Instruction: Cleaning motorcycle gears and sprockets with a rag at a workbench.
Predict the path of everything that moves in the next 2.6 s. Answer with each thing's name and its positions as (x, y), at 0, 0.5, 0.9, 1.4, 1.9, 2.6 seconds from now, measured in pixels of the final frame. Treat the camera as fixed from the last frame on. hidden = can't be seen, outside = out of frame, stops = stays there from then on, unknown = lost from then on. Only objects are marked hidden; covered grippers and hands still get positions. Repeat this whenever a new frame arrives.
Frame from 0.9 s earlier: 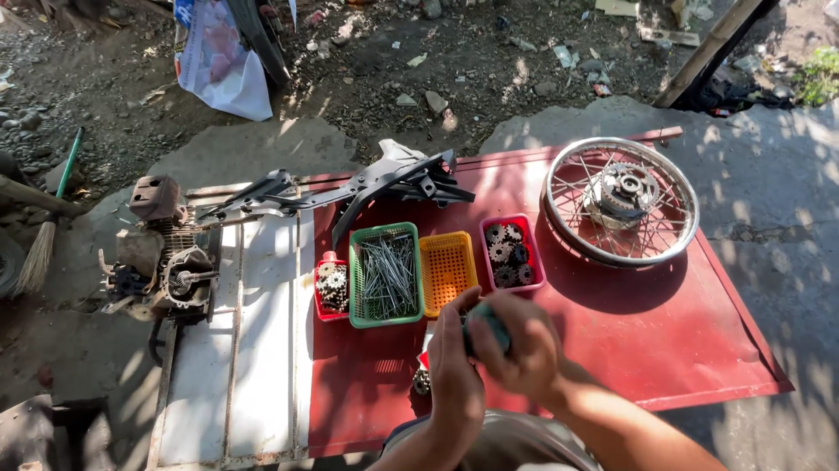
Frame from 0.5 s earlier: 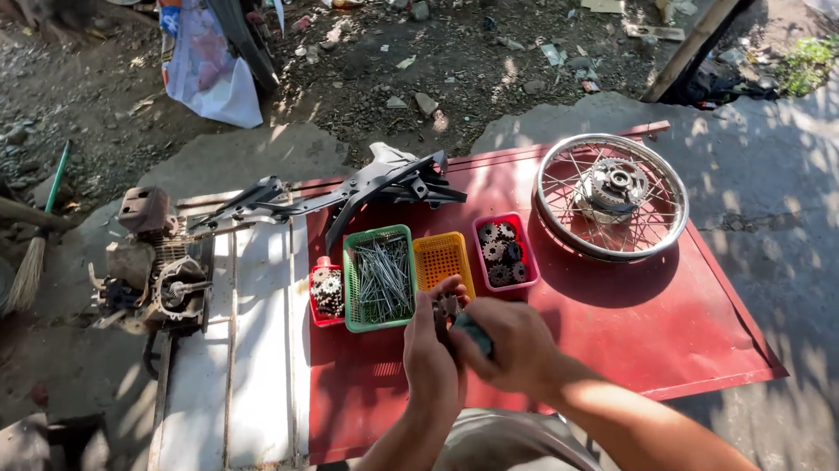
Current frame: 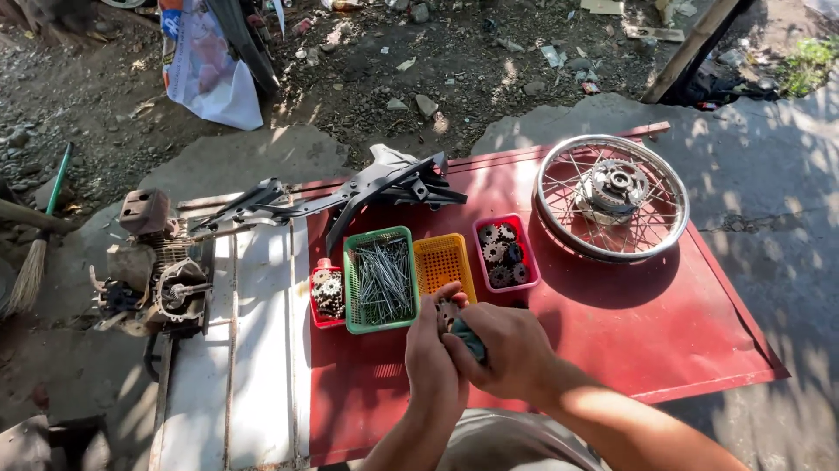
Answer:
teal rag: (467, 339) (474, 329) (471, 336) (473, 339) (477, 322) (471, 328)
small metal sprocket: (447, 315) hidden hidden hidden (457, 347) (451, 346)

